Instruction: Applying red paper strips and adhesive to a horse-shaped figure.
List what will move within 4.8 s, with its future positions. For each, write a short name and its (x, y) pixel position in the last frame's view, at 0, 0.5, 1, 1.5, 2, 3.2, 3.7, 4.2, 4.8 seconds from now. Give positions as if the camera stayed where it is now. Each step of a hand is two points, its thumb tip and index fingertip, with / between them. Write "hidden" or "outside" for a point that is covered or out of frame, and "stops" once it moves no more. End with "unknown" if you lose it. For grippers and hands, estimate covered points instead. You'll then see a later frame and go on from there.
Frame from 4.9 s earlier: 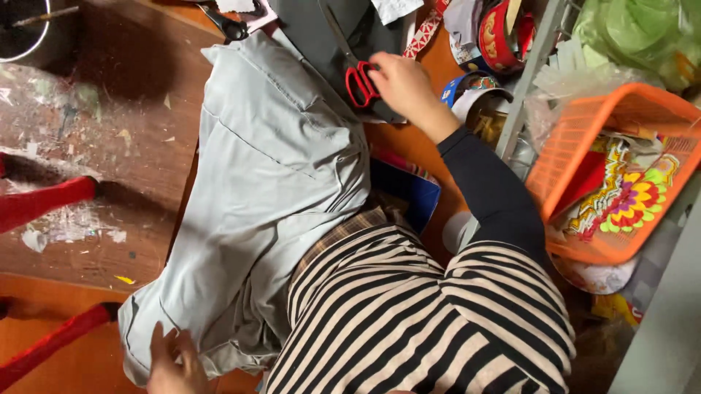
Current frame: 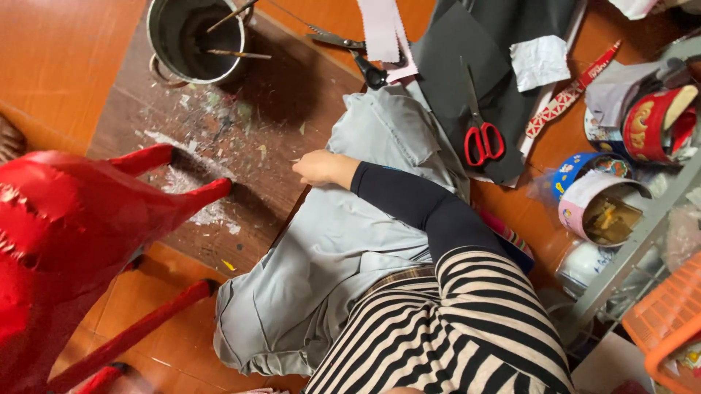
red paper horse figure: hidden hidden (33, 198) (151, 85) (123, 62) hidden hidden outside outside
stack of red paper strips with pale backs: (383, 31) (383, 31) (383, 31) (383, 31) (383, 31) (383, 31) (383, 31) (383, 31) (387, 47)
right hand: (303, 185)/(307, 176) (307, 178)/(307, 168) (306, 154)/(307, 146) (291, 152)/(294, 147) (150, 232)/(118, 210) unknown

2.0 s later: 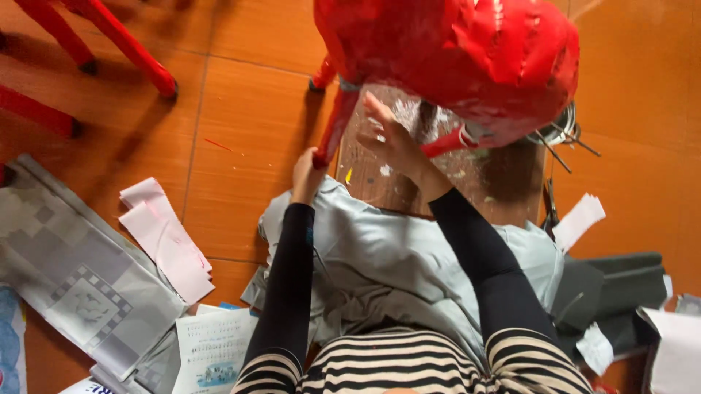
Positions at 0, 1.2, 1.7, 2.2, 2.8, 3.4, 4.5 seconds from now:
red paper horse figure: (438, 55) hidden hidden (641, 165) (570, 168) stops
stack of red paper strips with pale backs: (578, 222) (578, 222) (578, 222) (578, 222) (530, 218) (520, 216) (347, 200)
left hand: (327, 159)/(320, 149) (276, 155)/(269, 143) (332, 230)/(329, 223) (324, 237)/(320, 235) (334, 236)/(329, 234) (346, 230)/(341, 228) (358, 216)/(360, 212)

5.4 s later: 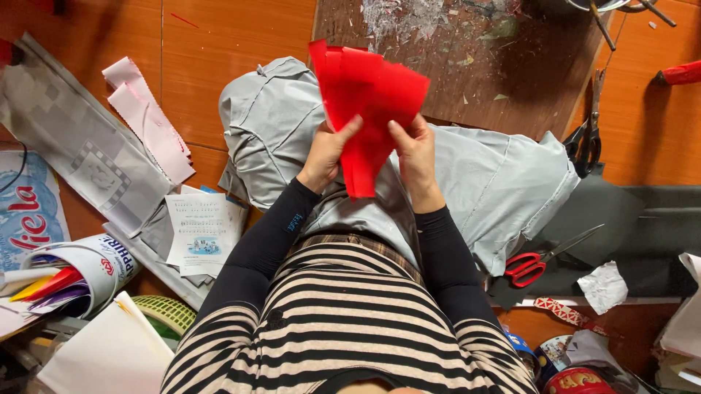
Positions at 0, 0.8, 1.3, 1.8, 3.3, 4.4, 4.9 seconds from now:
stack of red paper strips with pale backs: (365, 109) (317, 99) (401, 92) hidden (647, 186) stops
red paper strip with serrated edge: hidden (404, 100) (425, 80) (378, 100) (390, 130) (387, 193) (396, 183)
left hand: (358, 121)/(362, 112) (311, 102)/(328, 102) (370, 103)/(383, 82) (363, 124)/(345, 98) (383, 139)/(395, 137) (369, 191)/(401, 195) (393, 181)/(400, 155)
right hand: (391, 123)/(393, 106) (414, 85)/(437, 63) (381, 119)/(378, 97) unknown

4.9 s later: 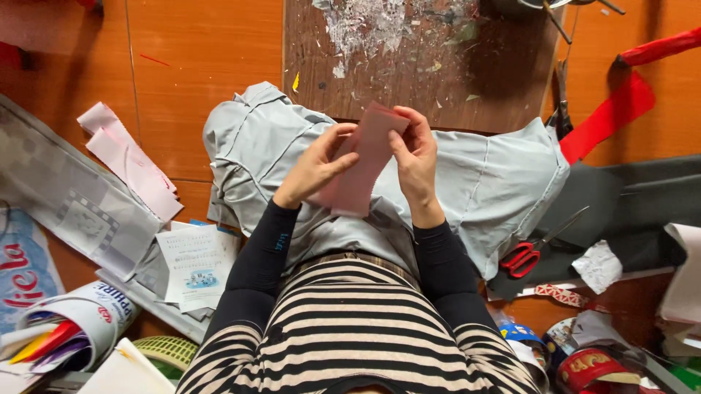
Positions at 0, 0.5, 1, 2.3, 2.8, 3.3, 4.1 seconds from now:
red paper strip with serrated edge: (363, 160) (370, 162) (377, 159) (374, 155) (393, 117) (391, 120) (357, 129)
left hand: (358, 157)/(362, 130) (375, 159)/(377, 132) (383, 167)/(395, 152) (382, 166)/(387, 158) (323, 142)/(328, 119) (321, 139)/(322, 109) (278, 133)/(289, 122)
right hand: (390, 132)/(396, 109) (399, 126)/(402, 106) (402, 127)/(395, 118) (405, 133)/(403, 125) (475, 103)/(471, 103) (465, 108)/(463, 106) (438, 126)/(427, 111)

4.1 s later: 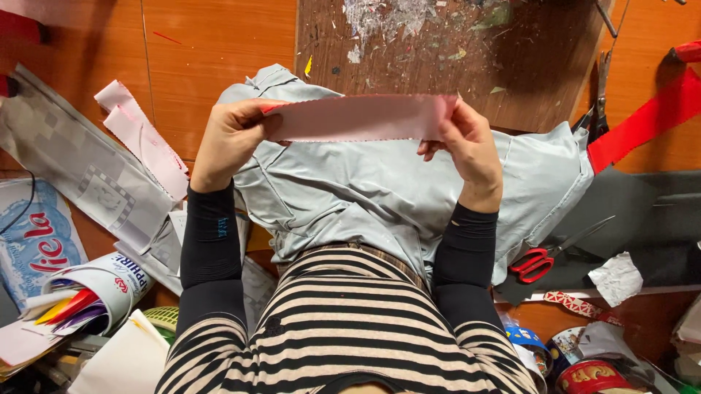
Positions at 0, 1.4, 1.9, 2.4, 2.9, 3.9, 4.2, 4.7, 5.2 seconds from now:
red paper strip with serrated edge: (359, 118) (362, 172) (358, 175) (363, 147) (373, 153) (375, 157) (382, 135) (403, 113) (421, 98)
left hand: (277, 120)/(289, 109) (372, 179)/(383, 185) (370, 173)/(368, 183) (372, 144)/(374, 157) (376, 132)/(386, 150) (383, 137)/(384, 159) (386, 118)/(392, 133) (390, 121)/(400, 134) (391, 122)/(401, 139)
right hand: (445, 118)/(435, 101) (416, 157)/(404, 161) (412, 147)/(400, 155) (417, 112)/(396, 93) (382, 121)/(380, 125) (433, 89)/(428, 92) (405, 98)/(401, 106) (395, 105)/(391, 112) (393, 107)/(390, 119)

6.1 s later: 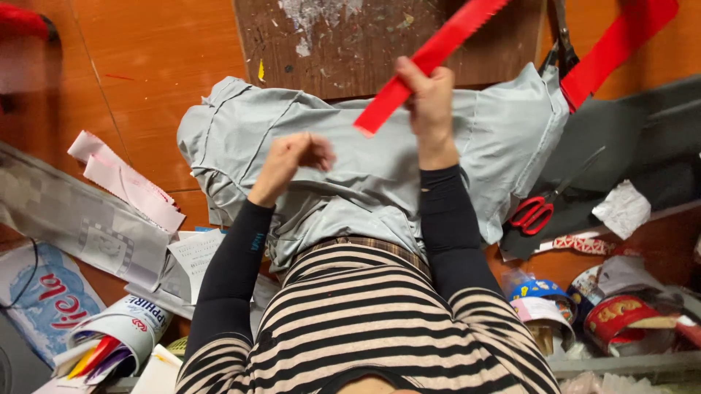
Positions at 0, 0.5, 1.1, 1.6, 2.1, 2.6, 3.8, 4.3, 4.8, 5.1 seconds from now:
red-handled scissors: (549, 199) (549, 199) (549, 199) (567, 197) (581, 195) (482, 195) (339, 185) (325, 202) (333, 192) (337, 184)
red paper strip with serrated edge: (429, 57) (350, 96) (338, 113) (273, 89) (263, 83) (230, 72) (189, 92) (194, 93) (204, 101) (233, 102)
left hand: (313, 138)/(327, 149) (311, 118)/(313, 134) (320, 139)/(336, 83) (290, 83)/(286, 54) (273, 71)/(247, 39) (204, 49)/(202, 39) (159, 87)/(191, 56) (170, 90)/(211, 80) (185, 98)/(219, 87) (218, 103)/(251, 94)
right hand: (400, 61)/(401, 75) (372, 60)/(365, 64) (385, 112)/(371, 96) (583, 182)/(601, 169) (555, 206)/(599, 187) (493, 181)/(467, 165) (364, 196)/(324, 198) (341, 219)/(308, 208) (343, 218)/(329, 207) (341, 207)/(330, 196)

